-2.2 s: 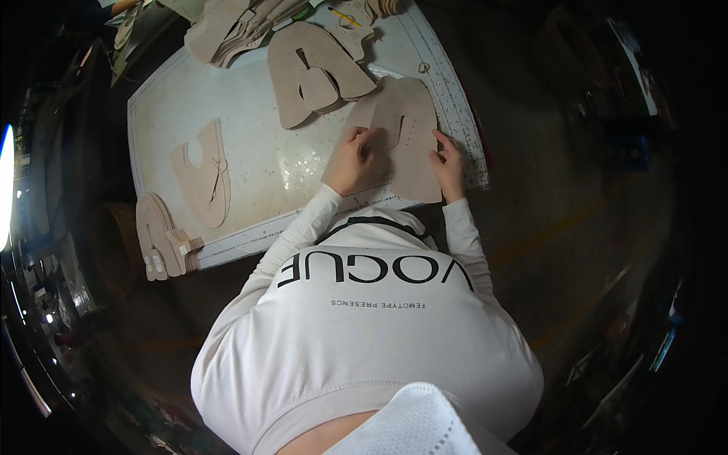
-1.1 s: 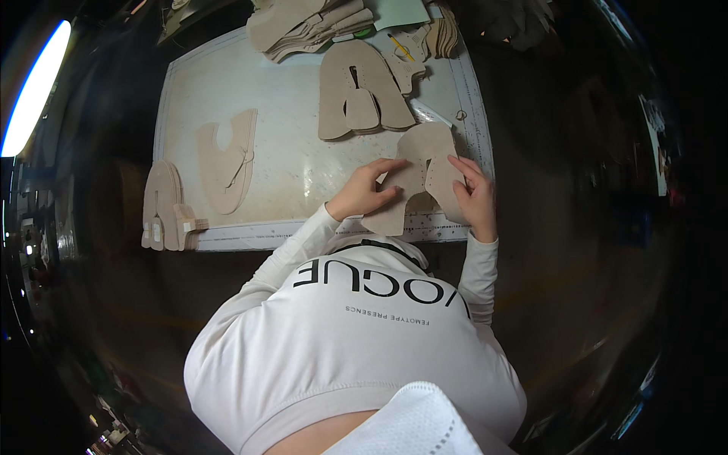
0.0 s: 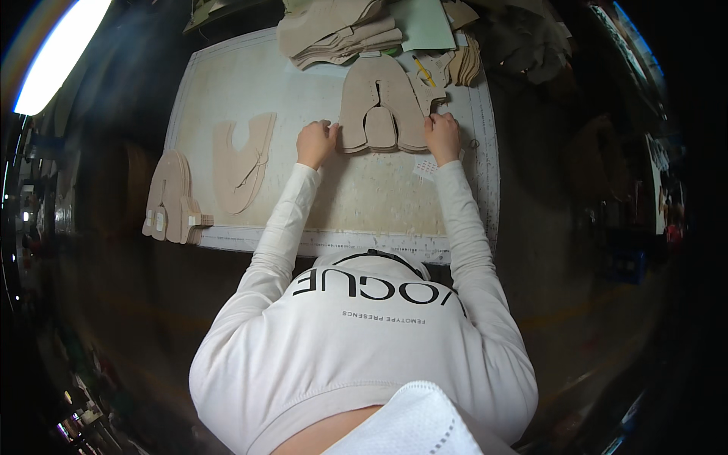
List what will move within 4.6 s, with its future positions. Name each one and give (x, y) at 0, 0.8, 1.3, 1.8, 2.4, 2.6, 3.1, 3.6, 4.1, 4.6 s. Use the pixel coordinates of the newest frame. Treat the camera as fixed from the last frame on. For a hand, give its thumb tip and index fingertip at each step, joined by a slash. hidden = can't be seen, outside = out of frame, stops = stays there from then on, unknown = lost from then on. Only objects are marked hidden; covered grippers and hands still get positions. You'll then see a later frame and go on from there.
beige shoe upper with eyelet holes: (239, 168) (240, 160) (248, 160) (433, 208) (427, 186) stops
small beige shoe tongue pieces: hidden hidden hidden (413, 177) (396, 184) (369, 175) (398, 187) (395, 173) (381, 124) (381, 126)
left hand: (337, 127)/(332, 124) (252, 183)/(243, 160) (216, 157)/(234, 137) (378, 161)/(412, 160) (390, 197)/(388, 181) (364, 170)/(366, 167) (371, 171)/(382, 171) (389, 165)/(393, 160) (374, 117)/(366, 104) (396, 151)/(393, 148)
right hand: (426, 121)/(431, 118) (401, 188)/(400, 177) (430, 187)/(429, 179) (465, 191)/(463, 185) (427, 196)/(423, 187) (417, 207)/(406, 194) (412, 187)/(410, 178) (417, 184)/(417, 171) (431, 195)/(430, 185) (407, 182)/(416, 178)

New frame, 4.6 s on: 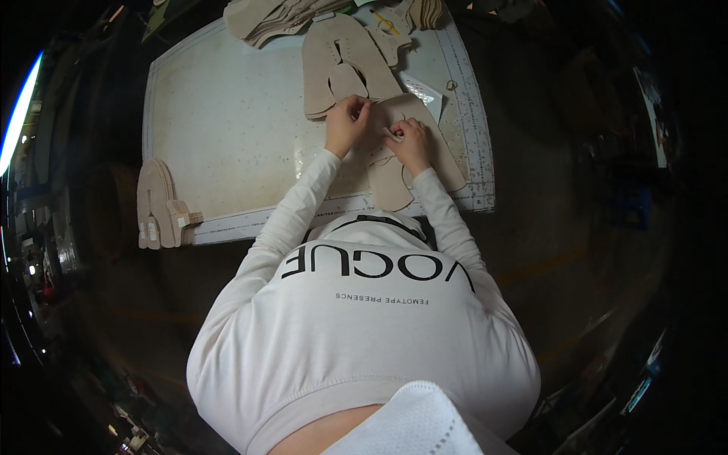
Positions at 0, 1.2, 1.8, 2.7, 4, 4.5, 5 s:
beige shoe upper with eyelet holes: (407, 142) (407, 142) (407, 142) (407, 142) (423, 143) (420, 149) (431, 138)
perforated T-shaped beige piece: (384, 139) (410, 130) (425, 93) (391, 43) stops
left hand: (369, 106)/(366, 104) (397, 138)/(404, 127) (377, 139)/(383, 136) (344, 144)/(350, 147) (378, 145)/(375, 120) (379, 158)/(370, 145) (351, 159)/(349, 148)
right hand: (388, 136)/(397, 130) (432, 118)/(431, 103) (435, 80)/(437, 75) (411, 63)/(411, 60) (428, 165)/(438, 173) (437, 161)/(450, 147) (437, 132)/(443, 123)

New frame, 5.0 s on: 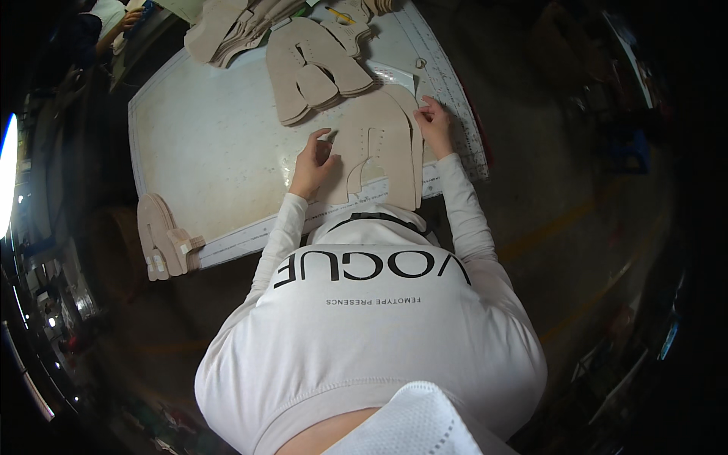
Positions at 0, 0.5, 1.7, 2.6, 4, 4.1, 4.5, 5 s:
beige shoe upper with eyelet holes: (406, 119) (462, 83) (405, 134) (353, 153) (335, 148) stops
beige shoe upper with eyelet holes: (373, 136) (390, 129) (390, 99) stops
left hand: (335, 156)/(332, 146) (355, 152)/(358, 131) (339, 113)/(341, 108) (316, 110)/(348, 125) (302, 100)/(326, 115) stops
right hand: (417, 113)/(421, 102) (491, 92)/(492, 74) (407, 94)/(408, 92) (380, 106)/(364, 127) (349, 108)/(338, 111) (349, 108)/(335, 115) (353, 113)/(341, 138) (360, 112)/(350, 141)

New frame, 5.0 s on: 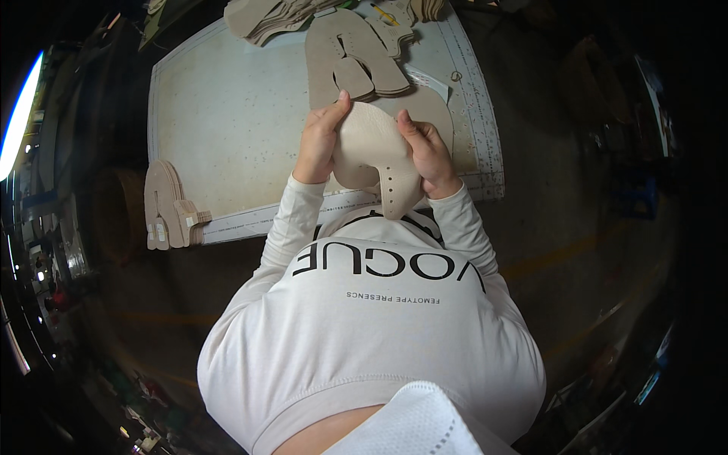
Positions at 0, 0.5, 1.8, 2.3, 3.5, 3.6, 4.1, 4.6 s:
beige shoe upper with eyelet holes: (372, 146) (377, 127) (369, 129) (370, 127) (370, 108) (372, 107) (399, 104) (412, 92)
left hand: (343, 92)/(363, 113) (371, 94)/(365, 109) (329, 41)/(325, 56) (319, 42)/(320, 58) (377, 82)/(383, 73) (379, 84)/(385, 76) (411, 107)/(405, 108) (412, 133)/(408, 133)
right hand: (401, 113)/(385, 139) (388, 122)/(392, 120) (382, 186)/(378, 175) (420, 227)/(423, 235) (393, 95)/(401, 107) (397, 91)/(402, 101) (414, 59)/(419, 66) (435, 20)/(430, 29)

